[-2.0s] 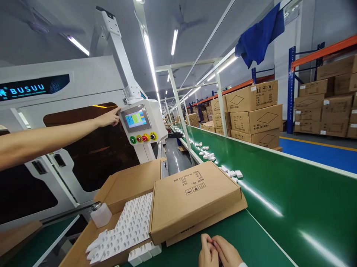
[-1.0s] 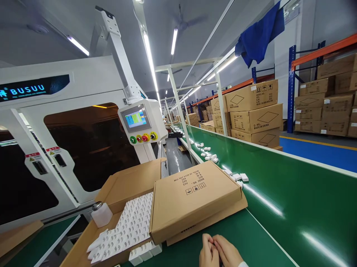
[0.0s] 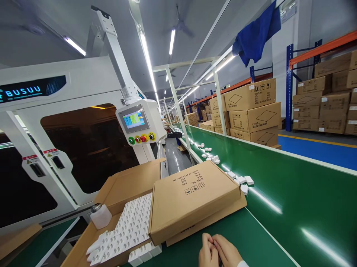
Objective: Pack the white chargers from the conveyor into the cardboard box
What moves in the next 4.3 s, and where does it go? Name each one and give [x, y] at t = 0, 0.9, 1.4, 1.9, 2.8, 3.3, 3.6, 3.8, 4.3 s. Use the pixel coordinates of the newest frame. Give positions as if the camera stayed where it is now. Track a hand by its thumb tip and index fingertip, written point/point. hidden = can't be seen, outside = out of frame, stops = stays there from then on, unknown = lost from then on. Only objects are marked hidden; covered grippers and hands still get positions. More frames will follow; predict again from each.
bunch of white chargers: [245, 184] [245, 184] [245, 184] [245, 184] [273, 177] [278, 177] [287, 178] [300, 186] [301, 193]
right hand: [215, 240]/[211, 248] [215, 238]/[211, 248] [215, 251]/[214, 242] [264, 168]/[264, 168] [267, 188]/[270, 185] [258, 195]/[257, 194] [279, 202]/[276, 196] [303, 225]/[292, 212] [301, 236]/[284, 212]

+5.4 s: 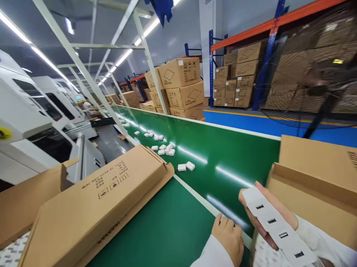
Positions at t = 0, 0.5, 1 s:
bunch of white chargers: [274, 225] outside outside
left hand: [241, 241]/[242, 235] [253, 249]/[252, 255] [255, 254]/[253, 259]
right hand: [251, 184]/[247, 211] [318, 239]/outside [327, 251]/outside

